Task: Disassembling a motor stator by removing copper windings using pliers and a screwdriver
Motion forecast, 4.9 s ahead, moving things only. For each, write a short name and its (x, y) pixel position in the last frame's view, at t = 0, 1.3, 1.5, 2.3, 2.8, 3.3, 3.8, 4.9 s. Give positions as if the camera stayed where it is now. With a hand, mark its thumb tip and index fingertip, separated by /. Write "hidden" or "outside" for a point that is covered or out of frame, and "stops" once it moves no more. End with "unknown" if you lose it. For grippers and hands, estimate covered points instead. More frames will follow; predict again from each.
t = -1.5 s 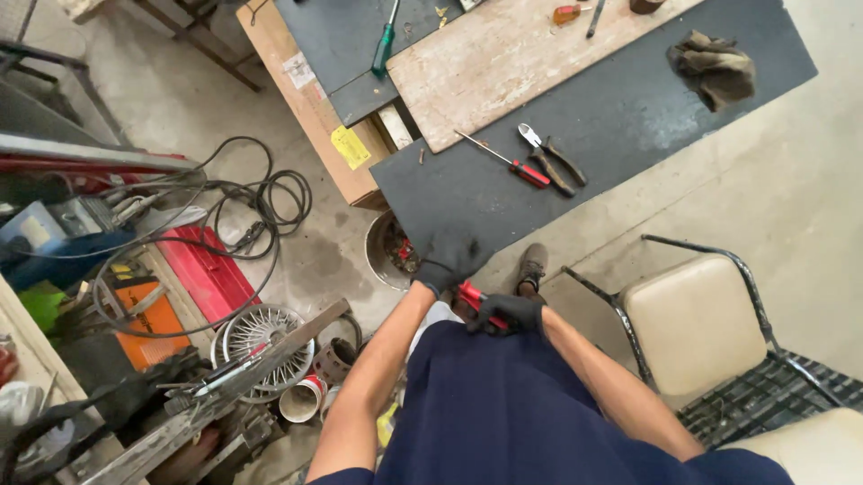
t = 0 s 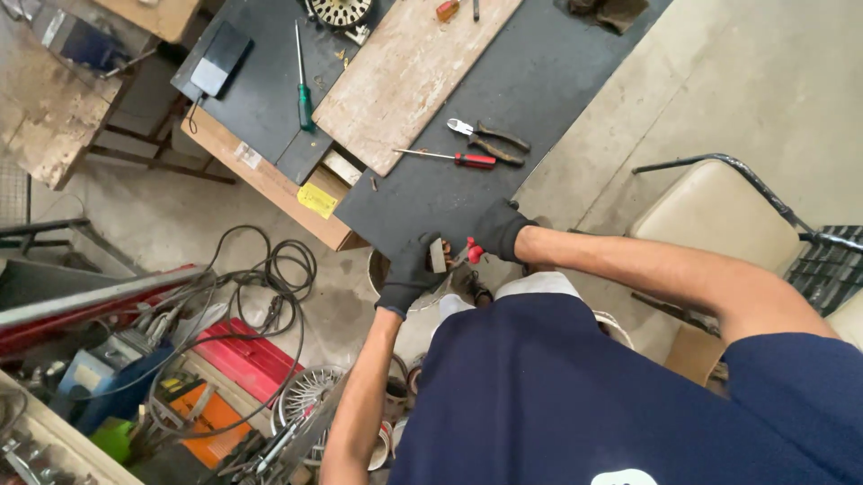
red-handled pliers: (471, 252) (479, 260) (480, 260) (474, 272) (461, 264) (480, 261) (459, 268) (466, 262)
square motor stator: (440, 255) (439, 240) (443, 231) (440, 251) (441, 252) (444, 248) (437, 248) (435, 245)
left hand: (446, 274)/(439, 233) (433, 253)/(426, 217) (460, 249)/(421, 210) (459, 266)/(421, 236) (458, 264)/(424, 236) (461, 260)/(435, 238) (412, 220)/(419, 229) (400, 223)/(409, 235)
right hand: (474, 251)/(485, 236) (486, 292)/(468, 271) (488, 292)/(472, 276) (494, 303)/(480, 288) (477, 288)/(484, 286) (494, 291)/(492, 277) (476, 299)/(467, 288) (473, 289)/(474, 278)

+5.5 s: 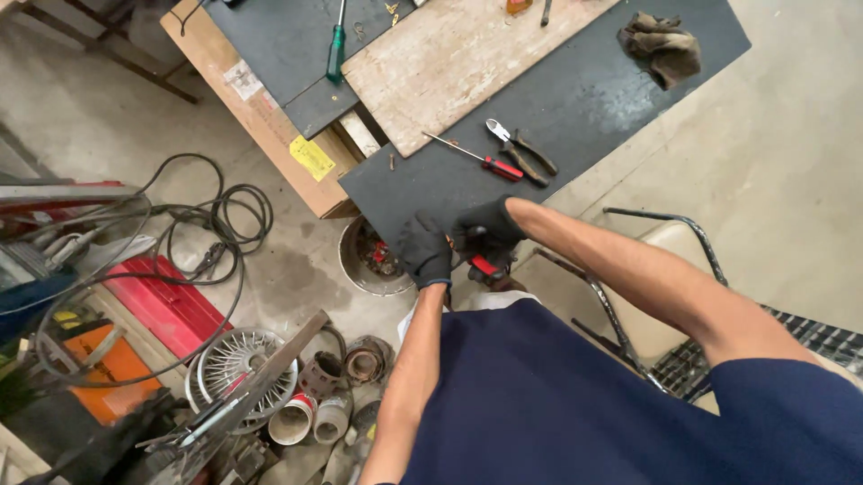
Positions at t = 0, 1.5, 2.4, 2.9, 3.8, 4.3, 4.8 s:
left hand: (425, 214)/(425, 227) (436, 233)/(418, 223) (435, 232)/(419, 224) (421, 215)/(420, 229) (424, 216)/(417, 215) (428, 205)/(430, 223) (426, 204)/(423, 222)
right hand: (466, 257)/(468, 266) (484, 302)/(480, 292) (471, 296)/(481, 294) (480, 301)/(486, 295) (478, 300)/(472, 309) (484, 298)/(486, 302) (489, 293)/(486, 304)

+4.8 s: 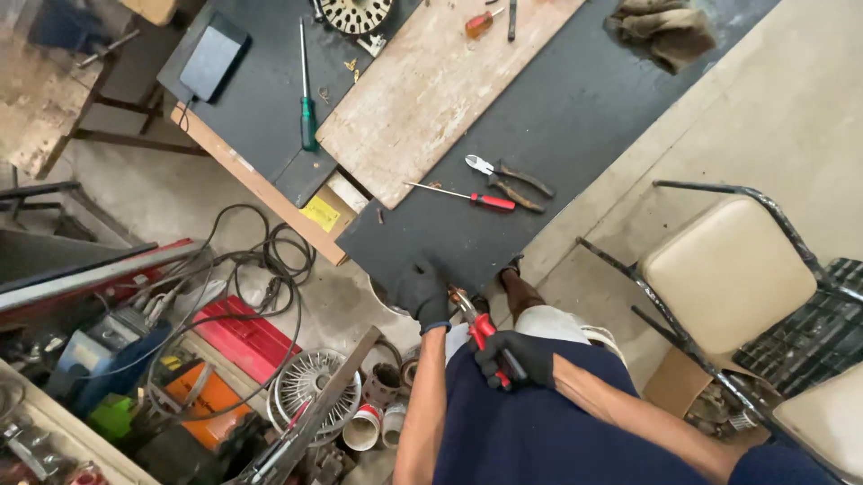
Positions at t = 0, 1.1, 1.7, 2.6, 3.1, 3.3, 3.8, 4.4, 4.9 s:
red-handled pliers: (483, 330) (477, 359) (489, 355) (481, 353) (483, 354) (487, 352) (482, 350) (488, 338) (497, 338)
square motor stator: (452, 294) (457, 309) (471, 310) (470, 312) (471, 309) (473, 309) (471, 313) (469, 311) (459, 299)
left hand: (414, 260)/(417, 274) (447, 295)/(438, 299) (455, 267)/(431, 253) (451, 285)/(430, 256) (451, 280)/(422, 251) (459, 281)/(424, 249) (453, 283)/(424, 252) (448, 280)/(421, 254) (468, 307)/(446, 273)
right hand: (479, 353)/(479, 364) (472, 384)/(479, 362) (485, 375)/(492, 343) (478, 375)/(482, 338) (485, 366)/(487, 345) (487, 366)/(490, 343) (482, 357)/(480, 334) (493, 350)/(484, 322) (498, 362)/(493, 338)

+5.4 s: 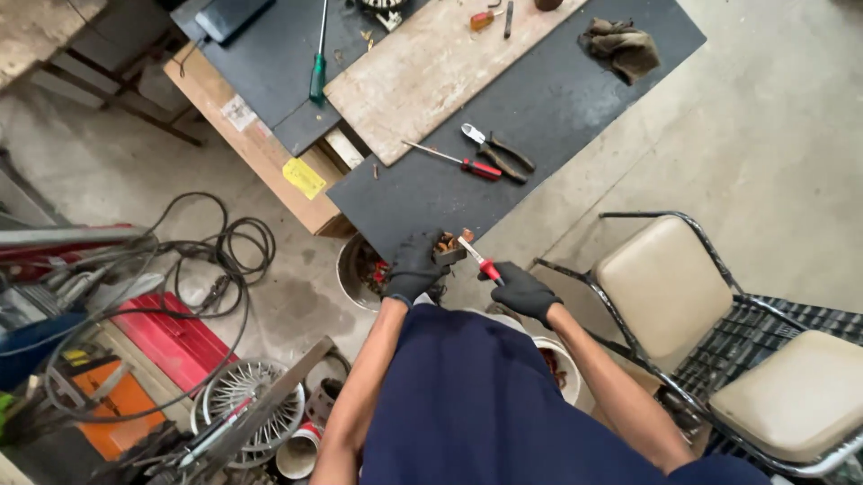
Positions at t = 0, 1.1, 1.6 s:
red-handled pliers: (485, 267) (483, 239) (488, 240)
square motor stator: (448, 248) (422, 228) (435, 232)
copper winding piece: (467, 236) (477, 208) (478, 209)
left hand: (452, 270)/(448, 238) (425, 238)/(410, 219) (440, 250)/(435, 237)
right hand: (494, 297)/(484, 278) (483, 265)/(469, 244) (494, 281)/(477, 261)

